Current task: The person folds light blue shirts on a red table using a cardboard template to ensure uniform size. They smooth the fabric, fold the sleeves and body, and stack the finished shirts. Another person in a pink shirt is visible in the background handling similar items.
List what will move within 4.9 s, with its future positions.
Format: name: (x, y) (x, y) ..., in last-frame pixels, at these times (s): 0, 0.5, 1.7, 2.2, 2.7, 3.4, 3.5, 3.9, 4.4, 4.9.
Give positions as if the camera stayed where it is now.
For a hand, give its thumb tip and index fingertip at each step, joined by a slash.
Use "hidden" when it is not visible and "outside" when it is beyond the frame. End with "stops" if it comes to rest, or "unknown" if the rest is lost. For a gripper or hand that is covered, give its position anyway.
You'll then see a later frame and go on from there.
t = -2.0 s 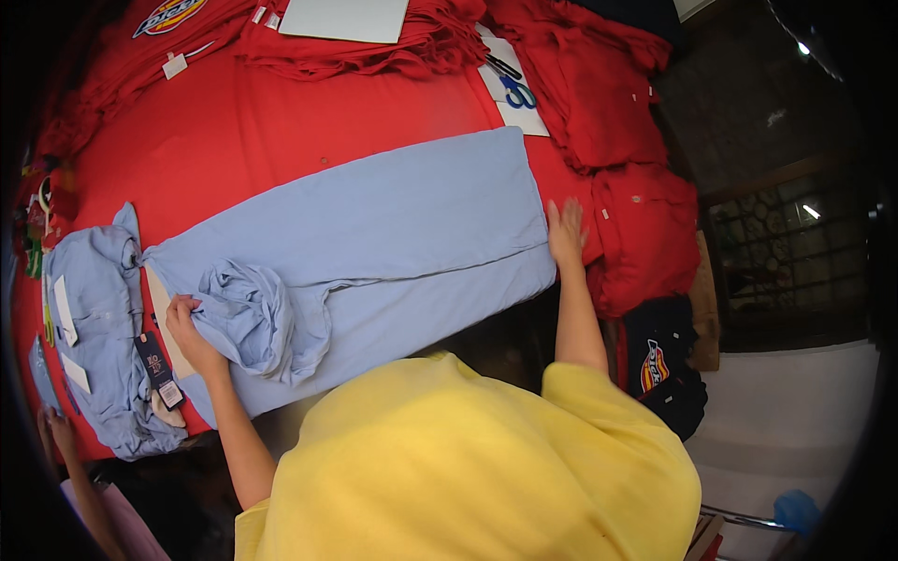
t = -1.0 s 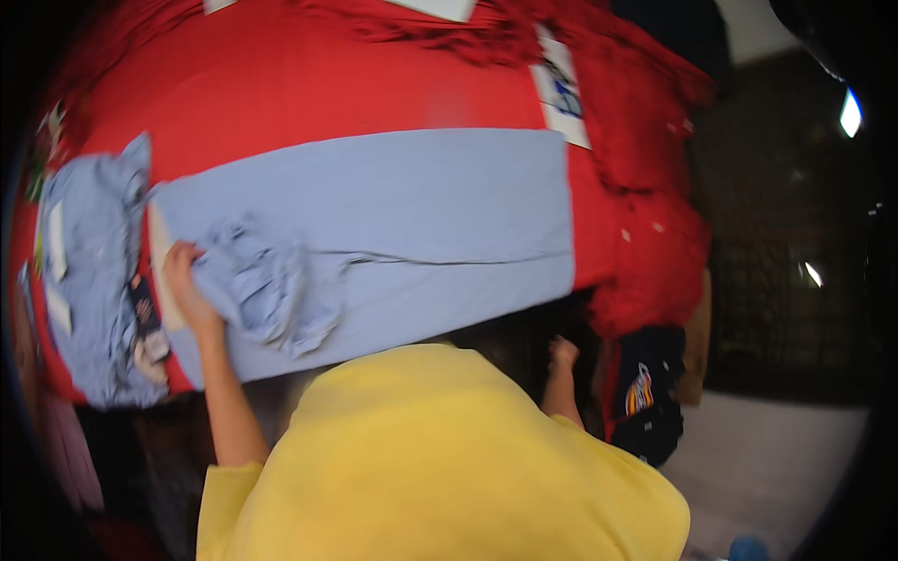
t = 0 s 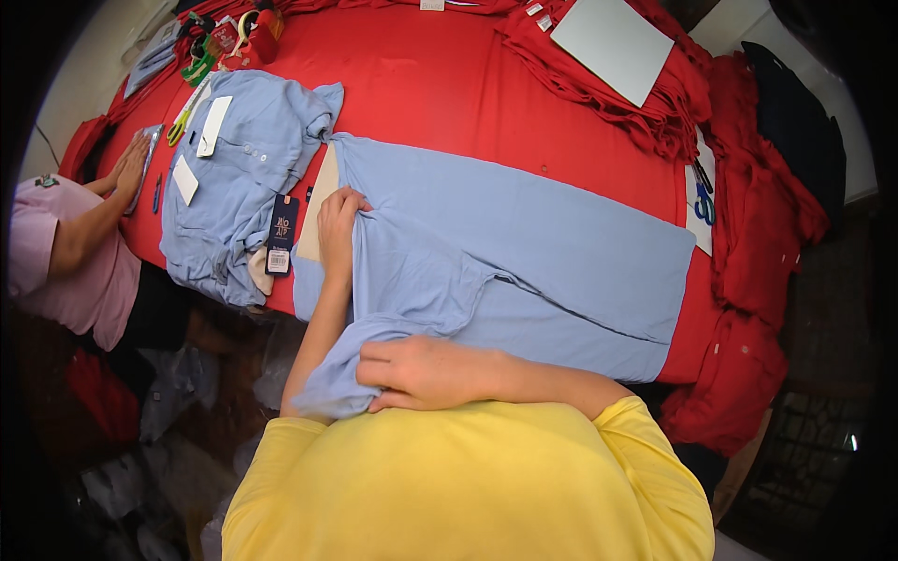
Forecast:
light blue shirt with navy hang tag: (484, 266) (494, 261) (492, 263) (493, 255) (502, 260) (492, 268) (489, 270) (467, 221) (494, 232) (505, 236)
left hand: (360, 214)/(362, 210) (357, 236)/(359, 210) (373, 232)/(358, 202) (363, 215)/(357, 199) (363, 193)/(352, 191) (340, 194)/(352, 195) (340, 186)/(354, 192) (331, 177)/(341, 194) (338, 189)/(337, 180) (354, 193)/(344, 183)
right hand: (378, 409)/(374, 384) (574, 270)/(574, 263) (553, 252)/(562, 224) (573, 214)/(571, 192) (583, 220)/(591, 202) (428, 369)/(437, 338) (427, 381)/(430, 363) (537, 139)/(495, 130) (607, 345)/(616, 334) (610, 368)/(621, 357)

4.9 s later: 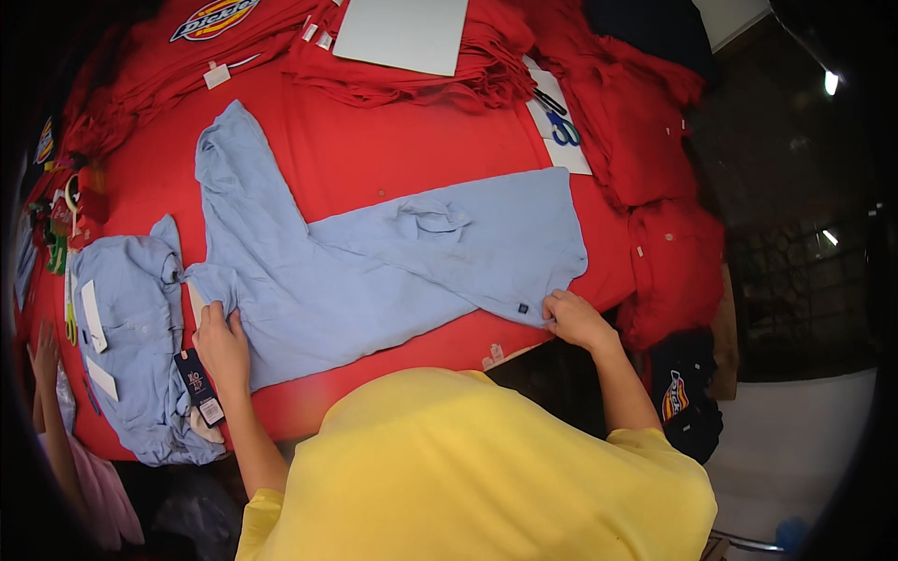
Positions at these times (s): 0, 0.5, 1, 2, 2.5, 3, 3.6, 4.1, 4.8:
light blue shirt with navy hang tag: (379, 275) (367, 276) (364, 274) (370, 276) (338, 283) (331, 287) (350, 276) (365, 280) (347, 284)
left hand: (231, 311)/(219, 306) (217, 308)/(210, 304) (224, 305)/(214, 303) (240, 301)/(230, 299) (238, 300)/(230, 303) (240, 304)/(231, 303) (230, 345)/(234, 317) (237, 341)/(239, 326) (233, 330)/(240, 317)
right hand: (545, 330)/(550, 314) (553, 175)/(561, 172) (559, 178)/(563, 179) (589, 204)/(602, 201) (556, 164)/(553, 158) (234, 156)/(222, 155) (470, 293)/(444, 280) (435, 251)/(432, 219) (385, 304)/(375, 295)

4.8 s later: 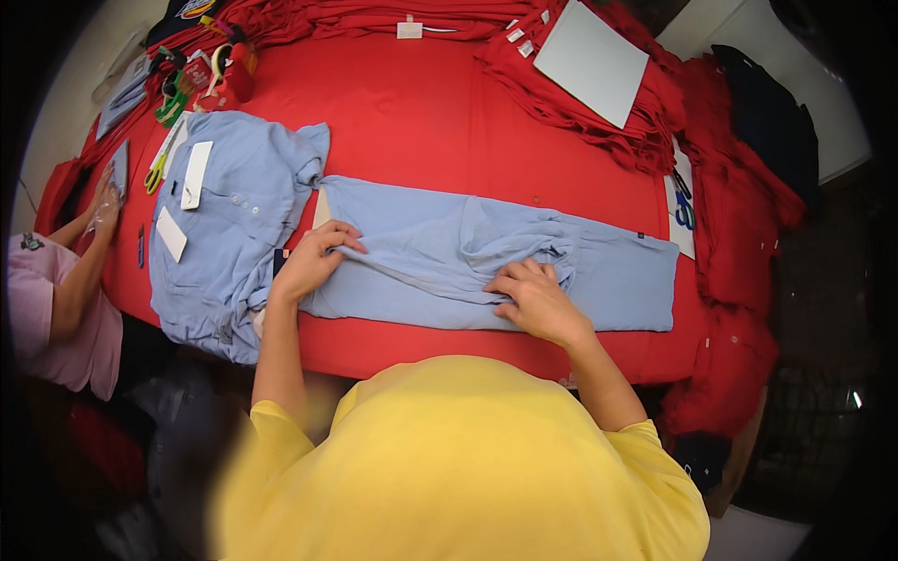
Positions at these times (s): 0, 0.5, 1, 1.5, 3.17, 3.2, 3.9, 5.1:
light blue shirt with navy hang tag: (480, 262) (498, 266) (500, 270) (504, 268) (461, 266) (459, 266) (459, 261) (378, 250)
left hand: (346, 256)/(358, 248) (460, 252)/(467, 230) (453, 255)/(466, 236) (494, 275)/(502, 240) (529, 289)/(537, 270) (529, 292)/(537, 273) (595, 263)/(601, 263) (311, 229)/(307, 220)
right hand: (506, 294)/(500, 283) (560, 242)/(567, 227) (541, 304)/(537, 297) (546, 262)/(545, 241) (597, 284)/(598, 275) (596, 283)/(598, 276) (610, 280)/(612, 266) (486, 279)/(481, 260)

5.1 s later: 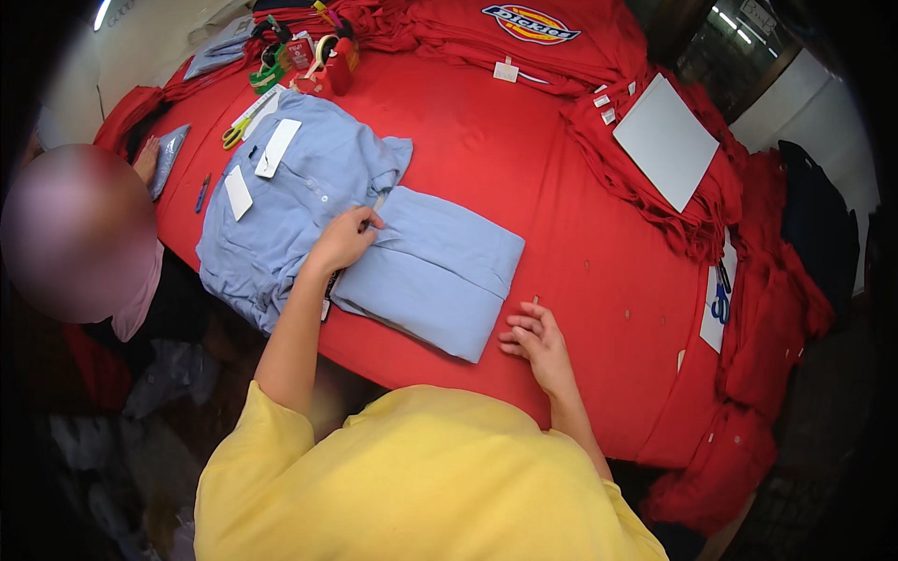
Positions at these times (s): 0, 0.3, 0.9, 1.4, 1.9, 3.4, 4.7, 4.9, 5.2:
light blue shirt with navy hang tag: (429, 271) (428, 272) (430, 280) (523, 290) (518, 292) (531, 256) stops
cardboard folding template: (377, 205) (377, 205) (375, 214) (497, 363) (497, 373) (504, 322) stops
left hand: (373, 232)/(372, 223) (377, 235)/(364, 224) (377, 247)/(360, 234) (479, 362)/(488, 323) (493, 381)/(520, 362) (466, 285)/(453, 271) (468, 285)/(446, 286) (471, 287)/(449, 286) (470, 294)/(451, 270)
right hand: (522, 325)/(523, 307) (507, 296)/(509, 287) (499, 320)/(502, 314) (592, 236)/(591, 229) (573, 235)/(579, 245) (523, 213)/(549, 188) (557, 328)/(565, 336) (557, 328)/(566, 335) (556, 336)/(573, 342)

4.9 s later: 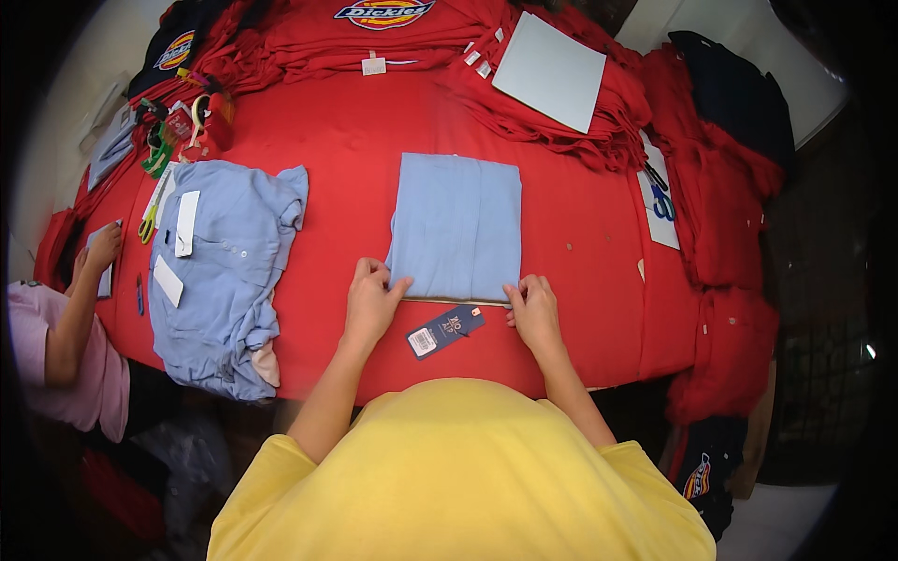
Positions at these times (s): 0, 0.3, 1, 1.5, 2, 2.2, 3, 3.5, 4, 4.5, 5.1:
light blue shirt with navy hang tag: (456, 229) (453, 227) (452, 234) (469, 225) (446, 283) (446, 288) (445, 285) (445, 286) (447, 286) (445, 285) (446, 277)
cardboard folding template: (455, 300) (452, 303) (451, 310) (453, 241) (437, 207) (438, 208) (436, 209) (434, 208) (438, 209) (437, 210) (449, 198)
left hand: (407, 282)/(386, 289) (410, 288)/(383, 274) (393, 307)/(400, 285) (365, 234)/(371, 211) (385, 217)/(391, 207) (386, 217)/(390, 211) (389, 218)/(390, 213) (395, 218)/(397, 211) (398, 216)/(399, 211) (398, 215)/(399, 211) (401, 198)/(401, 196)
right hand: (506, 288)/(518, 290) (509, 295)/(528, 294) (525, 302)/(517, 287) (570, 205)/(562, 184) (488, 203)/(483, 199) (488, 199)/(482, 203) (492, 196)/(490, 204) (494, 193)/(499, 196) (497, 192)/(502, 196) (494, 199)/(498, 200) (498, 200)/(499, 202)

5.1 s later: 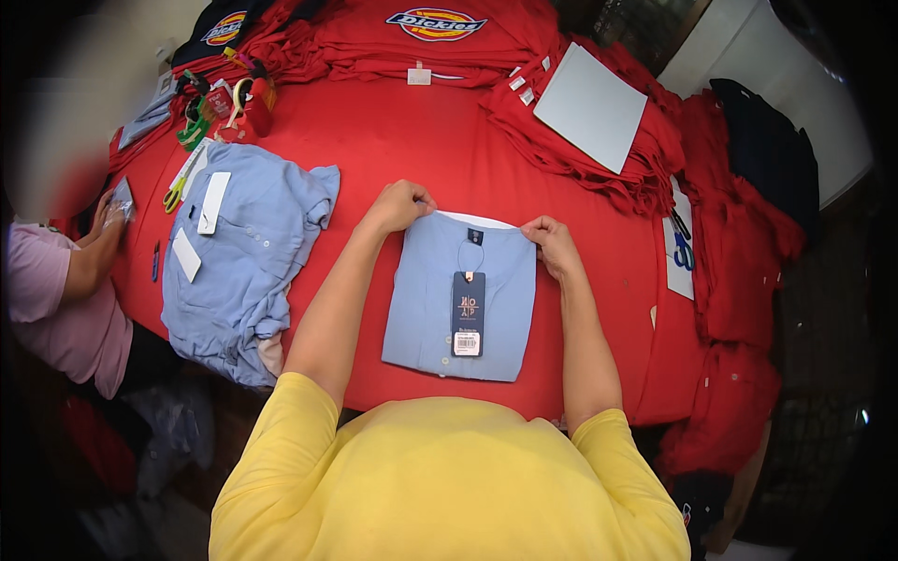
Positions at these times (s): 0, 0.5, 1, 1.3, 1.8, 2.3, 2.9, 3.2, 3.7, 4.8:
light blue shirt with navy hang tag: (462, 297) (463, 298) (462, 294) (463, 297) (471, 310) (465, 324) (387, 286) stops
cardboard folding template: (476, 220) (488, 226) (472, 218) (476, 221) (535, 262) (535, 272) (443, 262) (432, 251) stops
yellow-handled scissors: (175, 194) (175, 194) (175, 194) (175, 194) (175, 194) (175, 194) (175, 194) (180, 185) (225, 150) (208, 162)
white paper sheet: (192, 167) (192, 167) (192, 167) (192, 167) (192, 167) (192, 167) (192, 167) (189, 170) (223, 139) (216, 141)
blue thread snips: (156, 264) (156, 264) (156, 264) (156, 264) (156, 264) (156, 264) (156, 264) (156, 264) (156, 264) (165, 226)
left hand: (429, 212)/(429, 210) (441, 208)/(441, 195) (392, 270)/(378, 264) (398, 348)/(392, 344) (404, 332)/(393, 324) (418, 345)/(391, 320) (207, 257)/(206, 245) (186, 197)/(172, 184) (230, 167)/(216, 151) (170, 238)/(169, 239)
right hand: (523, 228)/(524, 230) (473, 282)/(482, 274) (481, 226)/(487, 219) (487, 233)/(496, 227) (535, 286)/(529, 268) (550, 314)/(536, 283) (492, 299)/(486, 274) (495, 305)/(492, 277) (497, 312)/(496, 285) (492, 308)/(491, 279)

